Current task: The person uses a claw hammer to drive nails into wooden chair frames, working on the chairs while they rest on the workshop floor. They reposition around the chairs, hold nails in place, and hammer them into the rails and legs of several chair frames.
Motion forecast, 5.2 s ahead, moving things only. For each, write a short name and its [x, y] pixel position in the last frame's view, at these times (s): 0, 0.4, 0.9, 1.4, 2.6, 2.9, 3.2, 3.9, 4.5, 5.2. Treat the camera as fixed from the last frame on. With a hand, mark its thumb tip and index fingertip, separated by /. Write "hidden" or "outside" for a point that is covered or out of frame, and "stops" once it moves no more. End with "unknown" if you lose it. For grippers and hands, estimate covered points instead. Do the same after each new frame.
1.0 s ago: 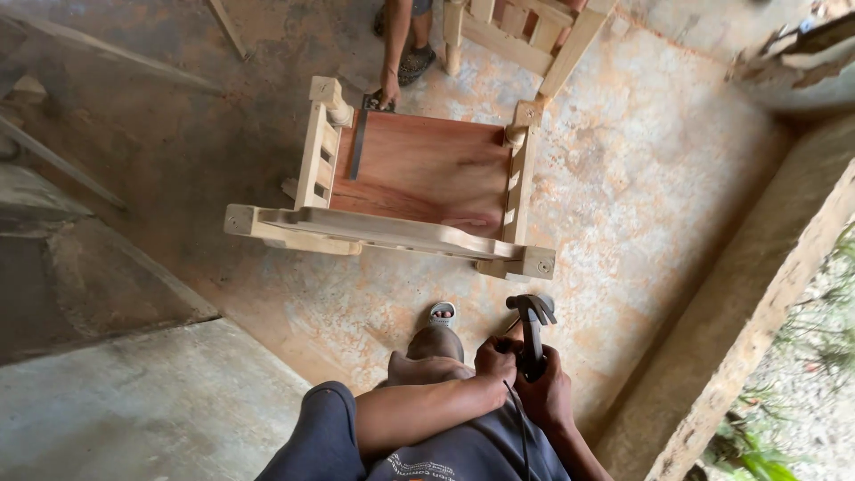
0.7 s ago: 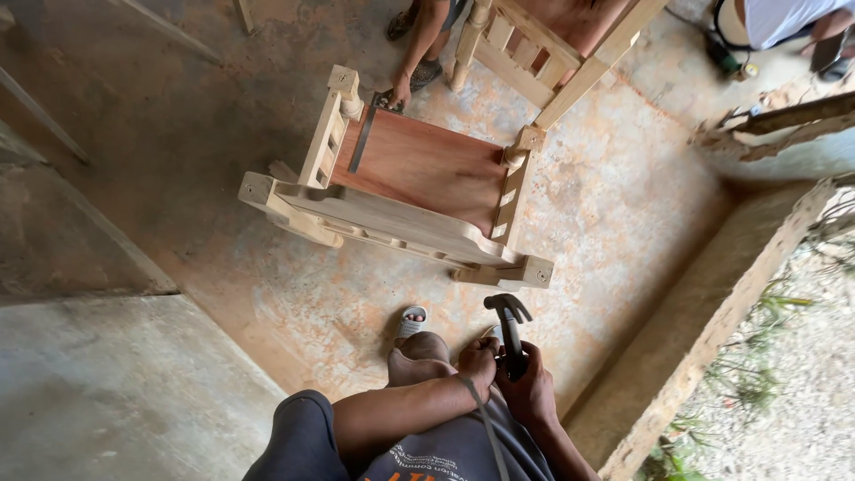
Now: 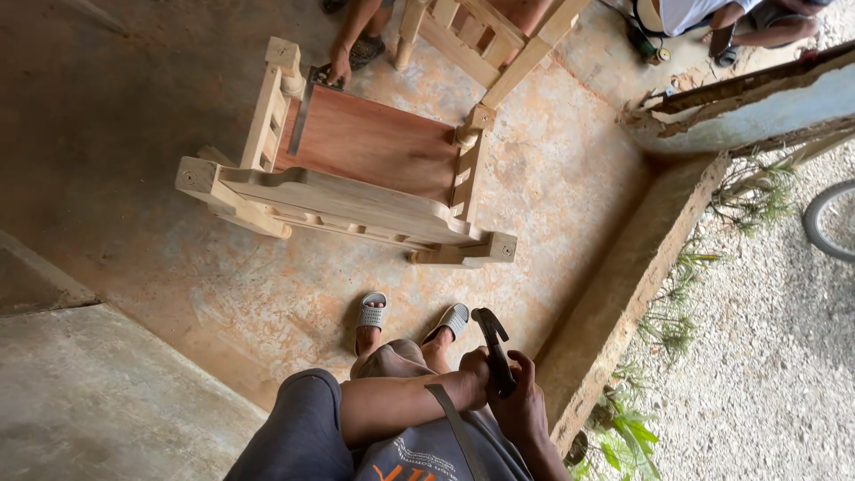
claw hammer: [496, 350] [491, 351] [477, 344] [508, 349] [654, 301] [656, 269] [667, 234] [586, 211] [525, 225] [540, 223]
small metal nail: hidden hidden hidden [486, 385] [633, 324] [636, 291] [644, 259] hidden hidden hidden
left hand: [450, 333]/[456, 334] [442, 342]/[449, 343] [475, 343]/[484, 344] [480, 349]/[490, 350] [484, 349]/[472, 344] [636, 277]/[623, 274] [636, 254]/[632, 253] [548, 174]/[548, 174] [494, 161]/[492, 166] [523, 185]/[515, 185]
right hand: [490, 386]/[515, 353] [483, 387]/[511, 354] [473, 383]/[494, 346] [497, 384]/[519, 358] [645, 323]/[655, 310] [649, 287]/[655, 279] [657, 253]/[665, 246] [576, 212]/[580, 218] [520, 224]/[523, 231] [535, 222]/[536, 229]

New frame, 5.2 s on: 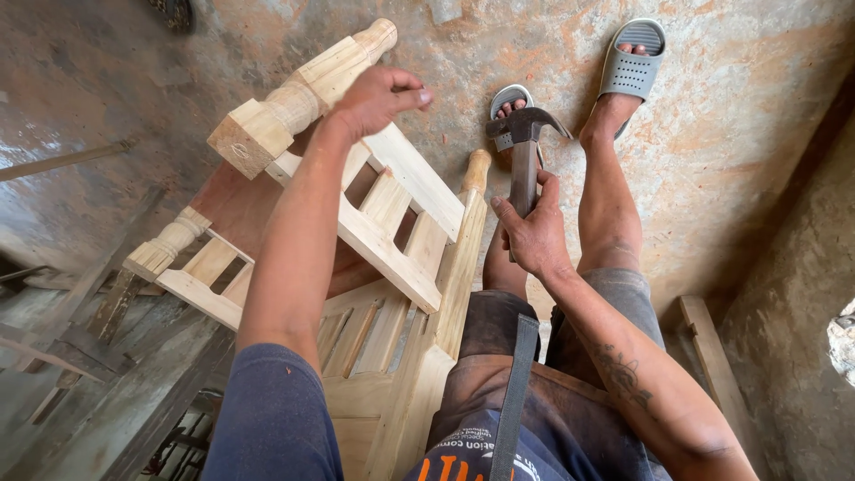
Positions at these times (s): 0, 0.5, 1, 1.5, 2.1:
claw hammer: [524, 166] [535, 171] [669, 206] outside outside
small metal nail: hidden [462, 96] [676, 180] outside outside
left hand: [432, 99]/[426, 108] [469, 103]/[473, 104] [661, 179]/[665, 177] outside outside
right hand: [497, 201]/[527, 177] [509, 204]/[538, 182] [639, 225]/[664, 208] outside outside

